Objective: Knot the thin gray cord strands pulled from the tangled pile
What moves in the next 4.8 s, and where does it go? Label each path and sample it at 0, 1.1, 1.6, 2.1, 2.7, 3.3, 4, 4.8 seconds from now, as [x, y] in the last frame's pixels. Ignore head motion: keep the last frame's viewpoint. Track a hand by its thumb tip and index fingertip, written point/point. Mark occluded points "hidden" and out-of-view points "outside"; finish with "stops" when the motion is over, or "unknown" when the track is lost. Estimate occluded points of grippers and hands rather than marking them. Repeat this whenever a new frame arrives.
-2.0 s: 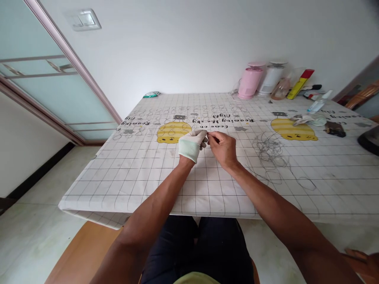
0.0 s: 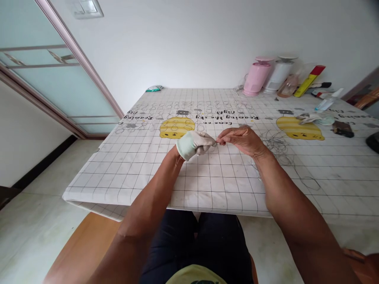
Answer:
thin gray cord strand: [217, 142] [217, 152] [218, 156] [220, 125] [214, 126] [217, 132] [216, 134] [213, 134]
left hand: [217, 142]/[212, 146] [214, 151]/[210, 153] [212, 157]/[211, 158] [205, 122]/[209, 129] [210, 122]/[211, 126] [214, 131]/[217, 135] [218, 135]/[218, 140] [215, 136]/[214, 140]
right hand: [223, 139]/[220, 141] [229, 149]/[229, 150] [232, 154]/[232, 156] [240, 118]/[235, 119] [223, 124]/[217, 127] [218, 129]/[219, 125] [220, 131]/[218, 125] [220, 131]/[215, 126]

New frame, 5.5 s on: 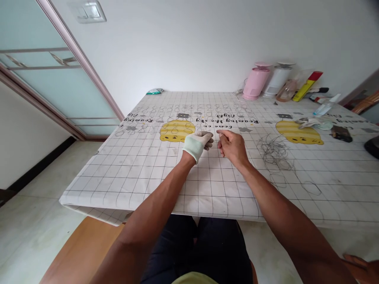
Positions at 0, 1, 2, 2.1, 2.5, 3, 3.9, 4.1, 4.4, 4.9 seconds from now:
thin gray cord strand: [214, 137] [215, 137] [210, 134] [211, 134] [213, 136] [213, 138] [217, 134] [211, 131] stops
left hand: [212, 135]/[213, 138] [210, 140]/[214, 144] [206, 140]/[210, 146] [207, 141]/[211, 147] [210, 143]/[214, 149] [207, 141]/[209, 148] [229, 160]/[225, 167] [228, 160]/[224, 165] [227, 159]/[222, 166] [225, 158]/[221, 166]
right hand: [218, 134]/[214, 132] [218, 139]/[216, 147] [217, 138]/[211, 142] [218, 139]/[211, 144] [216, 139]/[213, 145] [215, 138]/[218, 146] [219, 133]/[218, 138] [213, 130]/[214, 134] [214, 129]/[216, 133] [267, 128]/[269, 135]

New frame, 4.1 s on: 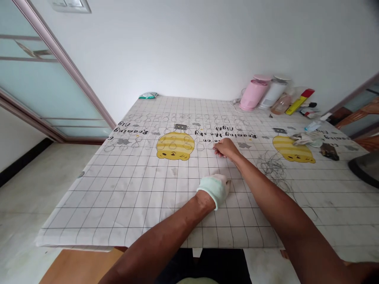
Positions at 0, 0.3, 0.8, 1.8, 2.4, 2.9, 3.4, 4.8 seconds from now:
thin gray cord strand: [309, 212] [309, 212] [309, 212] [309, 212] [309, 225] [307, 233] [332, 206] [218, 157]
left hand: [230, 182]/[226, 186] [229, 181]/[223, 185] [227, 180]/[222, 186] [226, 180]/[219, 187] [226, 180]/[221, 186] [227, 181]/[222, 187] [237, 179]/[235, 189] [213, 158]/[213, 154]
right hand: [213, 146]/[214, 150] [214, 144]/[216, 149] [269, 150]/[270, 157] [317, 213]/[315, 214] [309, 250]/[299, 228] [312, 261]/[301, 241] [332, 205]/[330, 191] [221, 155]/[219, 157]

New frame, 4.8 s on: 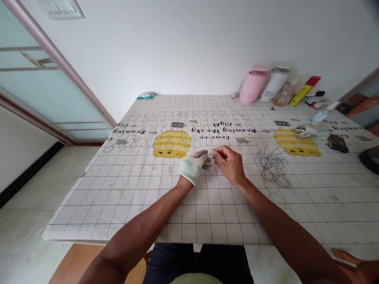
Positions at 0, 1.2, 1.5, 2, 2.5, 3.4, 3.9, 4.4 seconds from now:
thin gray cord strand: [212, 154] [210, 156] [213, 155] [212, 160] [214, 159] [214, 155] [213, 155] [216, 162]
left hand: [207, 155]/[209, 151] [211, 155]/[204, 163] [213, 159]/[213, 160] [218, 162]/[209, 170] [217, 159]/[213, 166] [210, 155]/[210, 152] [213, 157]/[212, 154] [210, 160]/[214, 164]
right hand: [215, 152]/[213, 154] [211, 156]/[210, 157] [217, 151]/[210, 150] [218, 150]/[208, 157] [224, 148]/[216, 157] [230, 146]/[220, 151] [228, 147]/[217, 152] [226, 153]/[220, 158]

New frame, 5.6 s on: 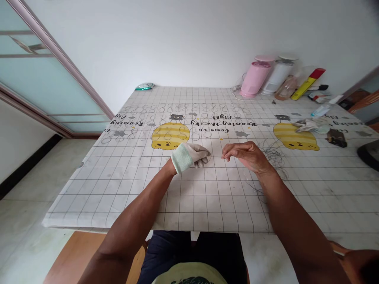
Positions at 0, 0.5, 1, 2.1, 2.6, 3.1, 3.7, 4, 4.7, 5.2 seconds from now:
thin gray cord strand: [216, 155] [218, 154] [217, 157] [216, 159] [215, 159] [217, 158] [214, 141] [220, 145] [215, 149] [214, 150]
left hand: [207, 153]/[210, 157] [206, 153]/[209, 156] [206, 155]/[209, 157] [208, 158]/[209, 160] [207, 158]/[208, 161] [208, 159]/[209, 161] [201, 135]/[205, 142] [213, 148]/[214, 145] [212, 147]/[210, 151] [210, 151]/[211, 149]
right hand: [231, 152]/[226, 157] [233, 147]/[229, 152] [232, 150]/[227, 158] [227, 150]/[222, 163] [227, 150]/[223, 161] [228, 151]/[228, 162] [230, 139]/[225, 148] [232, 136]/[225, 145] [215, 146]/[216, 155] [215, 149]/[212, 145]

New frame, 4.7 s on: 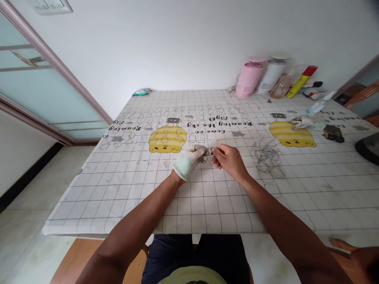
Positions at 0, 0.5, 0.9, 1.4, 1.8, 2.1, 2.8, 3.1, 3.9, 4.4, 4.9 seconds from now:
left hand: [207, 149]/[206, 152] [206, 152]/[207, 150] [205, 151]/[206, 149] [206, 154]/[207, 151] [207, 154]/[207, 151] [203, 152]/[203, 148] [207, 155]/[207, 153] [202, 152]/[203, 150] [207, 156]/[208, 159] [207, 154]/[207, 155] [205, 153]/[206, 153]
right hand: [210, 148]/[212, 156] [210, 150]/[208, 146] [210, 149]/[210, 143] [214, 150]/[207, 144] [211, 150]/[207, 145] [209, 149]/[205, 149] [212, 149]/[206, 147] [209, 149]/[206, 146] [207, 148]/[208, 158] [208, 151]/[213, 162] [207, 148]/[208, 158]

